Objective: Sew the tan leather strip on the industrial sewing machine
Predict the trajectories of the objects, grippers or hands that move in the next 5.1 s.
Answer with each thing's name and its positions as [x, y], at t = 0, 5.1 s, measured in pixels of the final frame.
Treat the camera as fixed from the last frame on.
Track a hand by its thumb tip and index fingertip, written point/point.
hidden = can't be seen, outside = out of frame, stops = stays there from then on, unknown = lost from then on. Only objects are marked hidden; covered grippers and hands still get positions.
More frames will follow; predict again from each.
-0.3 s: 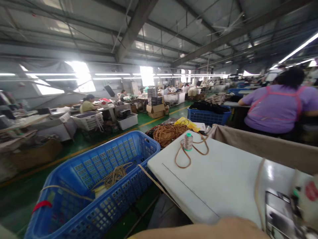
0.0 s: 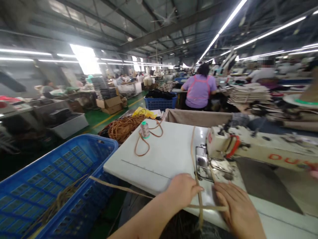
tan leather strip: [201, 204] [211, 222]

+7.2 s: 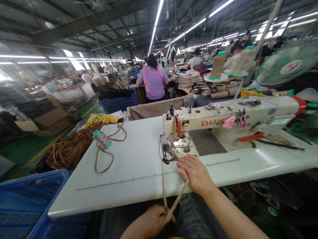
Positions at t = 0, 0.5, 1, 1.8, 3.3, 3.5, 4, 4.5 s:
left hand: [173, 217]/[174, 222] [172, 209]/[175, 211] [173, 214]/[173, 207] unknown

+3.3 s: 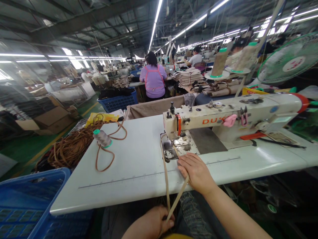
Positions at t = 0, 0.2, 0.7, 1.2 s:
left hand: [173, 225]/[176, 221] [172, 222]/[175, 215] [172, 213]/[176, 207] [167, 220]/[169, 220]

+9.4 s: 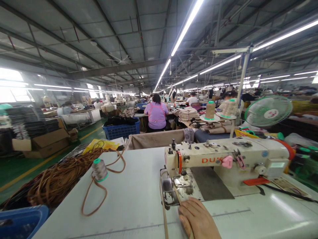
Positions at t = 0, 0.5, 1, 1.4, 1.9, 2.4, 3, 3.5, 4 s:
tan leather strip: [178, 196] [177, 196] outside outside outside outside outside outside outside

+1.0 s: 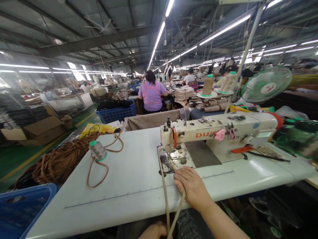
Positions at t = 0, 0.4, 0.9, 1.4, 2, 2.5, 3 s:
left hand: outside [170, 238]/outside outside outside [173, 236]/[178, 235] [175, 235]/[176, 238] outside

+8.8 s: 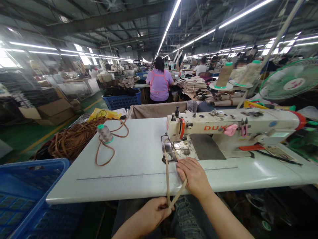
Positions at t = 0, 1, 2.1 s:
tan leather strip: [179, 193] [179, 194] [173, 201]
left hand: [171, 214]/[174, 213] [169, 220]/[171, 225] [160, 217]/[163, 221]

